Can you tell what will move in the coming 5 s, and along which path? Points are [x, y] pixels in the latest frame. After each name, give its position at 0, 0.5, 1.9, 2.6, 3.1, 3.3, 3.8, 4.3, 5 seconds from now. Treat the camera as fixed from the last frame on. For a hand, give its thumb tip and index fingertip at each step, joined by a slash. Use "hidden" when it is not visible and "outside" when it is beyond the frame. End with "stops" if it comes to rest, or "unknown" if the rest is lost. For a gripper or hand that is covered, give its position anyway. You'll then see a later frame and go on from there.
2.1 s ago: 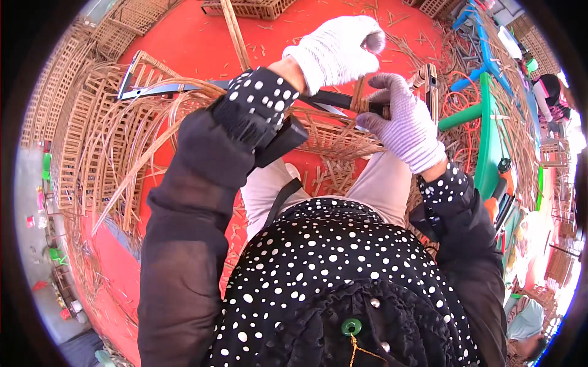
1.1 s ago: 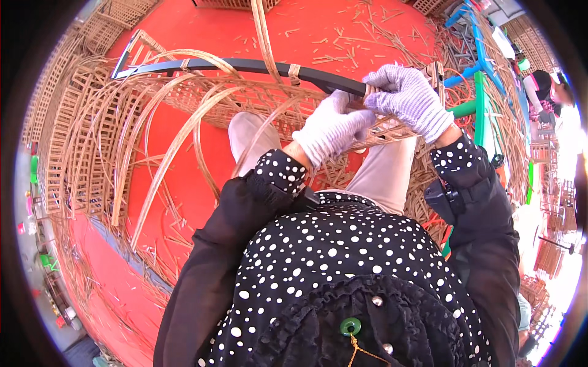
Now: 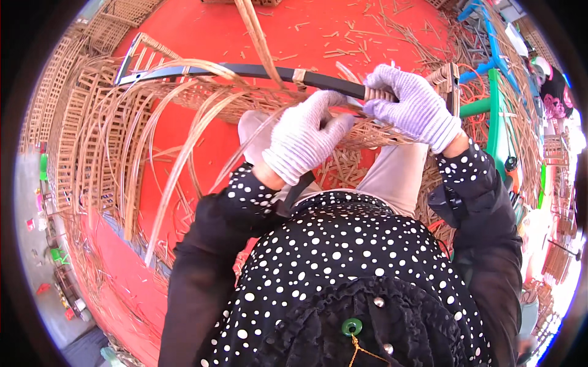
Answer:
woven wicker basket with black metal frame: [280, 99] [265, 104] [320, 96] [355, 95] [329, 101] [335, 101] [320, 114] [319, 95] [333, 96]
orange pneumatic nail gun: [511, 179] [511, 179] [511, 179] [511, 179] [499, 187] [500, 181] [548, 162] [511, 106] [487, 107]
left hand: [345, 122]/[337, 102] [359, 97]/[358, 125] [368, 67]/[355, 73] [375, 63]/[362, 62] [366, 87]/[359, 89] [372, 85]/[362, 86] [388, 89]/[368, 85] [391, 76]/[369, 77] [394, 74]/[378, 74]
right hand: [368, 106]/[370, 92] [360, 109]/[372, 95] [359, 88]/[379, 88] [418, 68]/[431, 55] [485, 181]/[507, 191] [488, 177]/[507, 183] [540, 187]/[544, 179] [511, 168]/[508, 155] [492, 166]/[485, 145]

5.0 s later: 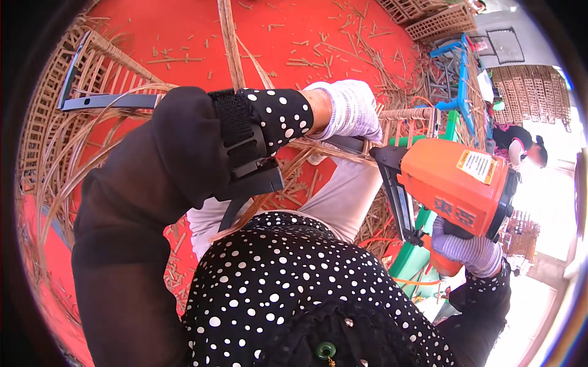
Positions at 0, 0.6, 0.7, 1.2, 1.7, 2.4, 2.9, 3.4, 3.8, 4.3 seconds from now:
woven wicker basket with black metal frame: [308, 147] [306, 152] [303, 151] [360, 145] [361, 153] [333, 152] [296, 141] [296, 140] [295, 137] [284, 98]
orange pneumatic nail gun: [446, 193] [442, 182] [439, 182] [461, 213] [455, 209] stops
red-handled cutting pliers: [439, 263] [439, 263] [439, 263] [439, 263] [439, 263] [462, 245] [412, 161] [407, 151] [407, 148] [441, 253]
left hand: [373, 143]/[357, 136] [370, 140]/[362, 137] [373, 139]/[359, 135] [346, 155]/[370, 137] [332, 156]/[363, 136] [365, 154]/[376, 149] [381, 110]/[379, 108] [383, 109]/[381, 106] [378, 82]/[378, 81] [297, 138]/[283, 143]
right hand: [435, 241]/[433, 222] [439, 228]/[437, 207] [437, 227]/[436, 209] [450, 213]/[454, 210] [443, 253]/[449, 251] [450, 243]/[456, 240] [411, 167]/[421, 126] [414, 171]/[416, 126] [410, 164]/[411, 132] [436, 248]/[451, 250]

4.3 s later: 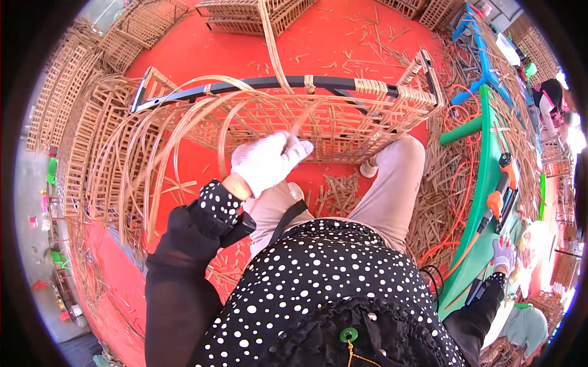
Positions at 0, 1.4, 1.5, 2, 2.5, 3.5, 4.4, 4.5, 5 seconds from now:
woven wicker basket with black metal frame: [289, 112] [315, 151] [276, 121] [284, 131] [308, 147] [281, 140] [280, 140] [268, 132] [296, 141]
red-handled cutting pliers: [503, 243] [493, 261] stops
left hand: [307, 140]/[300, 147] [367, 137]/[348, 108] [374, 137]/[351, 109] [367, 134]/[359, 101] [343, 127]/[359, 112] [340, 158]/[341, 151] [364, 159]/[359, 149] [369, 124]/[367, 117] [358, 90]/[353, 75]
right hand: [497, 239]/[514, 239] [425, 62]/[435, 104] [411, 56]/[425, 100] [387, 15]/[415, 51] [353, 70]/[363, 64] [364, 128]/[349, 109] [357, 134]/[353, 108] [359, 131]/[366, 107] [352, 133]/[350, 108]

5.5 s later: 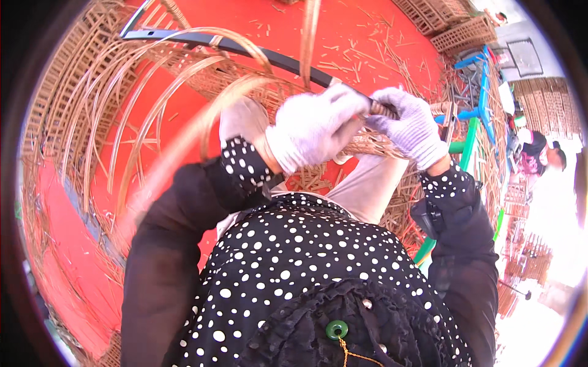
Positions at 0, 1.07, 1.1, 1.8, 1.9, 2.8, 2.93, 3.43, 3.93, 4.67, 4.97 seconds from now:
woven wicker basket with black metal frame: [271, 87] [337, 114] [341, 120] [307, 99] [306, 99] [314, 115] [259, 87] [270, 97] [263, 97] [294, 119] [276, 100]
left hand: [352, 127]/[360, 108] [336, 112]/[335, 106] [341, 121]/[343, 109] [340, 84]/[335, 66] [340, 82]/[334, 66] [334, 66]/[344, 57] [321, 108]/[330, 97] [322, 126]/[332, 109] [358, 116]/[345, 104] [332, 80]/[328, 94] [324, 116]/[338, 105]
right hand: [369, 119]/[371, 102] [331, 104]/[329, 94] [333, 103]/[333, 93] [333, 104]/[350, 84] [331, 103]/[345, 84] [350, 98]/[355, 80] [347, 103]/[352, 84] [354, 102]/[362, 84] [352, 106]/[350, 82] [327, 116]/[348, 109] [324, 120]/[346, 109]

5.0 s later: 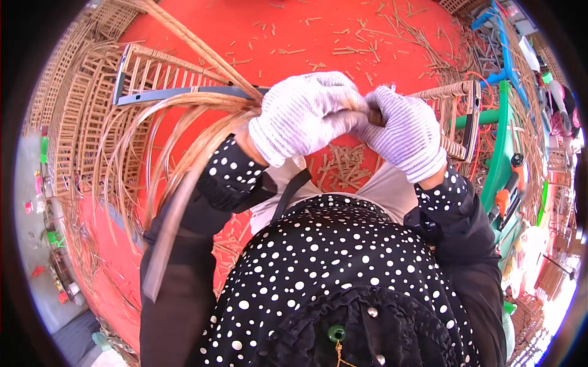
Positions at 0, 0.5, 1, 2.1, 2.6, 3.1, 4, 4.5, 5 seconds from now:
woven wicker basket with black metal frame: [294, 115] [302, 107] [319, 99] [325, 110] [318, 119] [369, 107] [323, 97] [306, 106] [309, 105]
yellow-handled scissors: [474, 281] [474, 281] [474, 281] [474, 281] [474, 281] [474, 281] [474, 281] [422, 136] [421, 134]
left hand: [348, 122]/[360, 107] [352, 106]/[353, 103] [360, 83]/[349, 89] [370, 95]/[354, 103] [370, 103]/[353, 113] [339, 80]/[326, 87] [366, 81]/[352, 92] [376, 96]/[354, 94] [380, 96]/[354, 93]
right hand: [350, 125]/[371, 108] [362, 138]/[368, 118] [356, 113]/[375, 101] [389, 134]/[397, 111] [380, 135]/[379, 121] [493, 168]/[504, 161] [504, 213]/[510, 195] [441, 142]/[412, 114] [434, 138]/[406, 111]

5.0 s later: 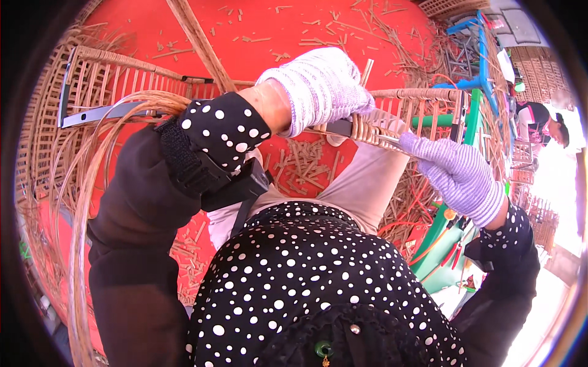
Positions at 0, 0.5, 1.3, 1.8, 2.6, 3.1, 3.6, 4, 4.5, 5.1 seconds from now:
woven wicker basket with black metal frame: [289, 119] [288, 121] [285, 120] [293, 121] [279, 126] [326, 120] [322, 111] [286, 114] [282, 122] [298, 122]
orange pneumatic nail gun: [475, 191] [475, 191] [475, 191] [475, 191] [475, 191] [475, 191] [469, 184] [488, 190] [476, 171] [471, 173]
yellow-handled scissors: [393, 142] [392, 142] [390, 145] [387, 152] [378, 153] [449, 224] hidden hidden hidden hidden
left hand: [374, 118]/[343, 110] [366, 119]/[346, 110] [377, 117]/[350, 112] [376, 118]/[354, 119] [365, 114]/[340, 117] [346, 102]/[318, 107] [347, 94]/[324, 102] [364, 95]/[339, 102] [364, 93]/[339, 99] [358, 90]/[349, 91]
right hand: [422, 166]/[401, 139] [428, 158]/[394, 131] [429, 169]/[404, 143] [419, 164]/[401, 145] [415, 174]/[394, 152] [480, 181]/[486, 168] [474, 197]/[481, 194] [488, 184]/[486, 184] [453, 238]/[461, 213] [439, 243]/[443, 229]

